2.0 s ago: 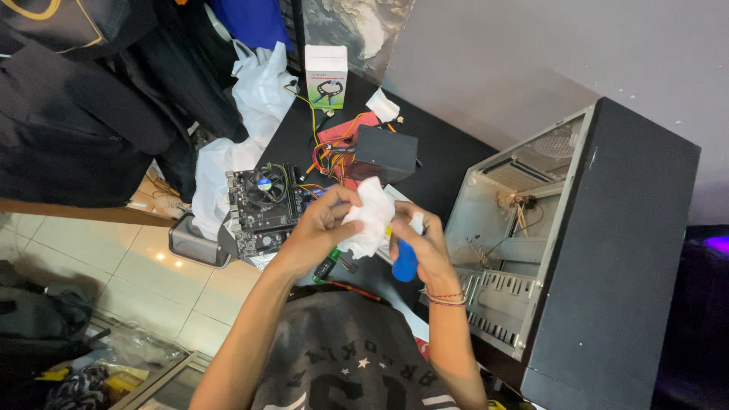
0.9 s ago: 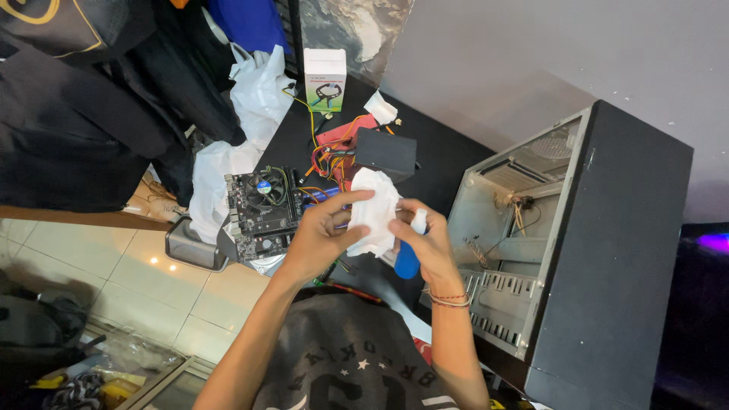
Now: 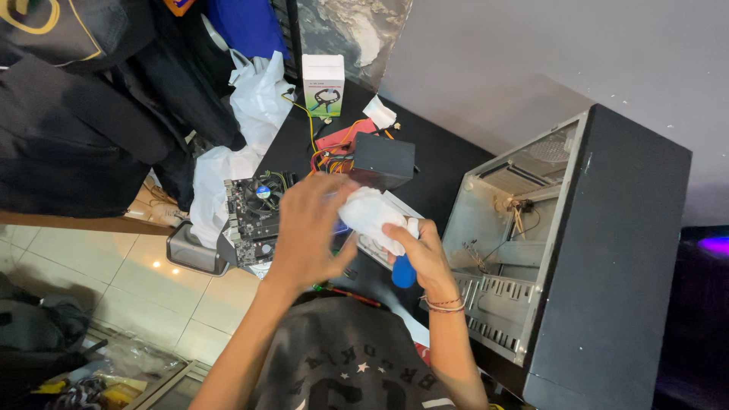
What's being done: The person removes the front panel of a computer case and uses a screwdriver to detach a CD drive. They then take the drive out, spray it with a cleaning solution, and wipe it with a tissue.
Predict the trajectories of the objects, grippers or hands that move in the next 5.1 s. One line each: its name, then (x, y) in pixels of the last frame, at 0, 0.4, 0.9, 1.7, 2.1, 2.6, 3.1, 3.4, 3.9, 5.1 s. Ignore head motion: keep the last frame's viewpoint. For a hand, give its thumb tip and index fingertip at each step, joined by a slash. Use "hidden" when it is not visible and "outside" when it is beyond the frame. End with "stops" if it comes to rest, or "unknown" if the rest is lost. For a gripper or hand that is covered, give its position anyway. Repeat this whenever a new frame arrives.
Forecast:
white tissue: (374, 218) (378, 248) (399, 242) (412, 215) (378, 167) (350, 147) (364, 168) (373, 197) (388, 224) (400, 226)
small torn tissue scrap: hidden hidden hidden hidden (346, 176) (333, 130) stops
blue spray bottle: (406, 261) (406, 274) (407, 264) (401, 228) (379, 194) (367, 171) (386, 202) (396, 234) (418, 262) (423, 267)
left hand: (358, 241)/(353, 192) (365, 271)/(361, 264) (389, 233)/(371, 249) (359, 177)/(342, 197) (348, 169)/(341, 160) (351, 147)/(348, 137) (362, 179)/(354, 168) (362, 201)/(359, 188) (386, 232)/(376, 210) (388, 223)/(379, 205)
right hand: (379, 234)/(386, 249) (364, 261)/(384, 272) (375, 250)/(392, 271) (419, 200)/(419, 220) (377, 166)/(367, 170) (352, 149)/(359, 152) (372, 182)/(377, 178) (389, 209)/(394, 207) (414, 235)/(413, 228) (410, 237)/(411, 231)

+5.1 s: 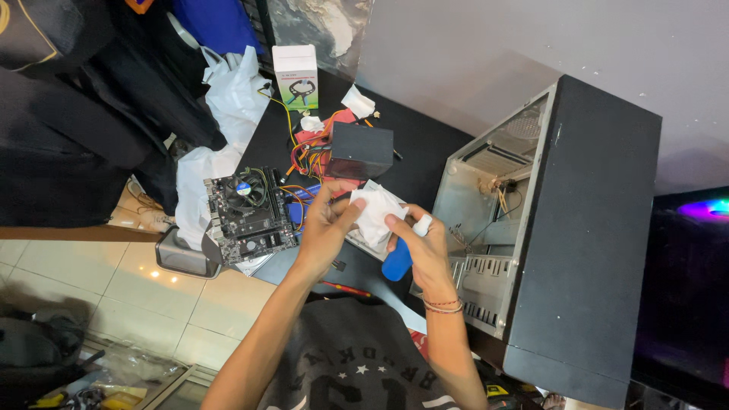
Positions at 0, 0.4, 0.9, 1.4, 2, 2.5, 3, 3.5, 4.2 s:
white tissue: (377, 213) (384, 208) (379, 211) (380, 218) (366, 211) (368, 204) (357, 197) stops
blue spray bottle: (402, 253) (403, 247) (402, 246) (402, 249) (401, 243) (405, 247) (393, 243) (382, 221) (378, 236)
left hand: (364, 211)/(355, 194) (379, 225)/(367, 201) (375, 221)/(373, 193) (375, 230)/(384, 223) (366, 222)/(369, 216) (365, 212)/(366, 195) (359, 210)/(357, 188) stops
right hand: (387, 223)/(388, 218) (394, 217)/(393, 214) (388, 217)/(389, 217) (390, 224)/(386, 215) (410, 225)/(413, 213) (413, 214)/(393, 206) (378, 227)/(388, 192) (371, 221)/(374, 200) (370, 236)/(373, 218)

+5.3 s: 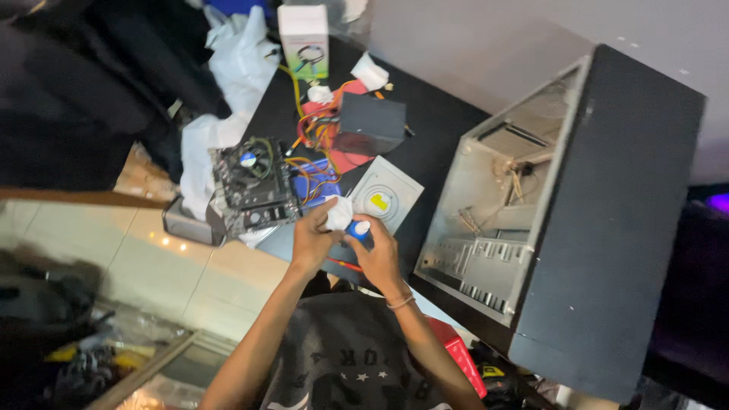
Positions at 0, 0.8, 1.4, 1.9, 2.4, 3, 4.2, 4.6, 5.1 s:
white tissue: (338, 214) (264, 225) (374, 224) (402, 208) (412, 214) (416, 199) (315, 201) (316, 245) (357, 241)
blue spray bottle: (360, 230) (296, 233) stops
silver CD drive with yellow label: (382, 200) (382, 200) (382, 200) (382, 200) (398, 202) (343, 204) (359, 207) (352, 195) (369, 194)
left hand: (345, 236)/(338, 202) (272, 242)/(260, 217) (371, 253)/(377, 219) (384, 200)/(362, 179) (390, 195)/(370, 187) (310, 204)/(333, 200) (296, 199)/(329, 187) (292, 186)/(323, 178) (312, 183)/(313, 142)
right hand: (347, 241)/(355, 220) (272, 241)/(279, 223) (364, 227)/(366, 221) (399, 205)/(403, 205) (404, 210)/(407, 216) (409, 215)/(407, 213) (302, 258)/(300, 212) (306, 293)/(307, 249) (349, 272)/(352, 251)

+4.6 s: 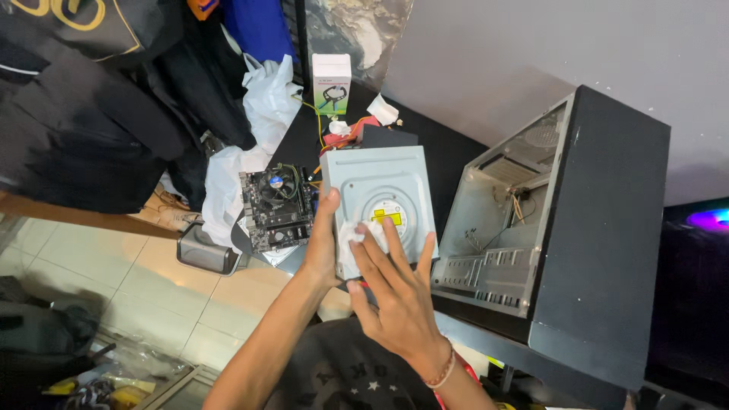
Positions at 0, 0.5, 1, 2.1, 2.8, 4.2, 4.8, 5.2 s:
white tissue: (360, 244) (394, 241) (533, 248) (652, 260) (622, 227) (628, 231) (640, 240) (660, 274)
silver CD drive with yellow label: (379, 211) (396, 207) (482, 229) (607, 253) (606, 253) (608, 253) (605, 255) (602, 253)
left hand: (336, 197)/(359, 193) (356, 193)/(356, 161) (463, 199)/(465, 162) (622, 237)/(591, 187) (646, 334)/(637, 210) (628, 323)/(623, 205) stops
right hand: (351, 286)/(352, 247) (388, 267)/(391, 249) (547, 270)/(534, 267) (677, 273)/(664, 268) (641, 246)/(629, 245) (641, 239)/(624, 238) (656, 250)/(663, 261) (678, 290)/(662, 287)

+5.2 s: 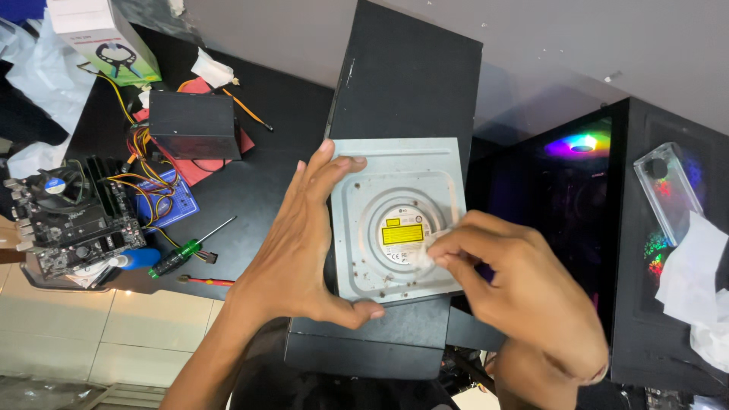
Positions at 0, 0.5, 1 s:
white tissue: (431, 247) (373, 282) (387, 291)
right hand: (447, 265)/(433, 263) (394, 292)/(382, 297) (409, 295)/(402, 303)

